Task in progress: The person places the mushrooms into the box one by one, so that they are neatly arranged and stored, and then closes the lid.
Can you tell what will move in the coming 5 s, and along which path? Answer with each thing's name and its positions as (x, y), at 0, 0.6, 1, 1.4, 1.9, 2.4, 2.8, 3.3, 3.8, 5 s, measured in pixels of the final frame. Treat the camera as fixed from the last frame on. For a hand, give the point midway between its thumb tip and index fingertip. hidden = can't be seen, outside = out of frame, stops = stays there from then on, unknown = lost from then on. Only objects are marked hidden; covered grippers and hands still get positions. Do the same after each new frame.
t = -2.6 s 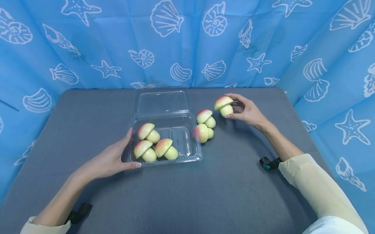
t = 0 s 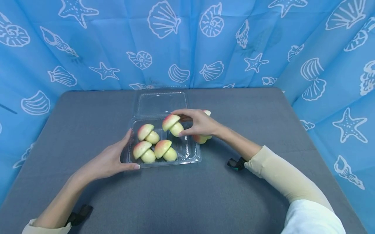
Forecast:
yellow toy mushroom with pink-tipped cap: (173, 124) (168, 129) (166, 130) (167, 133) stops
right hand: (178, 125) (173, 129) (171, 131) (173, 130) (181, 124) (197, 116) (206, 114) (212, 114) (214, 116) (215, 113)

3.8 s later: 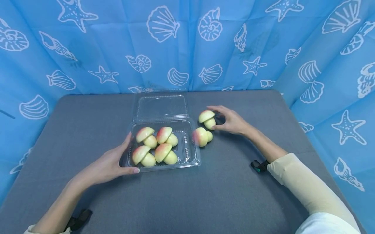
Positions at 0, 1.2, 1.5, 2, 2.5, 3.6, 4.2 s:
yellow toy mushroom with pink-tipped cap: (207, 119) (210, 115) (209, 115) (203, 117) (194, 122) (181, 131) (181, 131)
right hand: (213, 119) (215, 115) (213, 115) (208, 118) (199, 123) (185, 132) (185, 132)

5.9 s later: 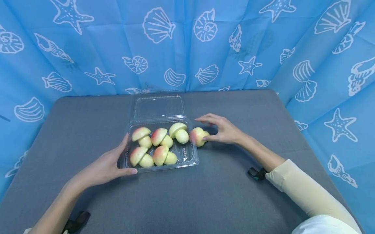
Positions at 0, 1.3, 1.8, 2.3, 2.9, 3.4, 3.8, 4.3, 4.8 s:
yellow toy mushroom with pink-tipped cap: (199, 136) (203, 135) (204, 130) (200, 131) (190, 137) (182, 141) (178, 146) stops
right hand: (203, 130) (206, 134) (208, 128) (204, 129) (192, 136) (183, 140) (178, 145) (180, 146) (183, 143)

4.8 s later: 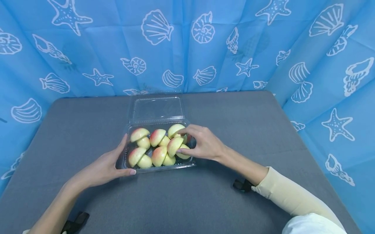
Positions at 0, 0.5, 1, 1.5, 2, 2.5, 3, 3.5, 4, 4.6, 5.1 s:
clear plastic box with hinged lid: (159, 135) (159, 135) (159, 135) (159, 135) (159, 134) (159, 130) (160, 130) (160, 134) (160, 141) (160, 142) (160, 144)
right hand: (182, 143) (188, 132) (190, 118) (190, 112) (188, 112) (189, 110) (196, 110) (200, 112) (199, 121) (196, 129) (196, 132)

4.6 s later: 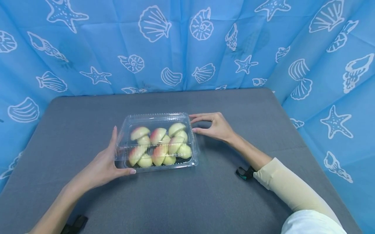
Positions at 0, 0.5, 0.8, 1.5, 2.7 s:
right hand: (195, 128) (195, 131) (195, 132) (196, 142) (196, 144)

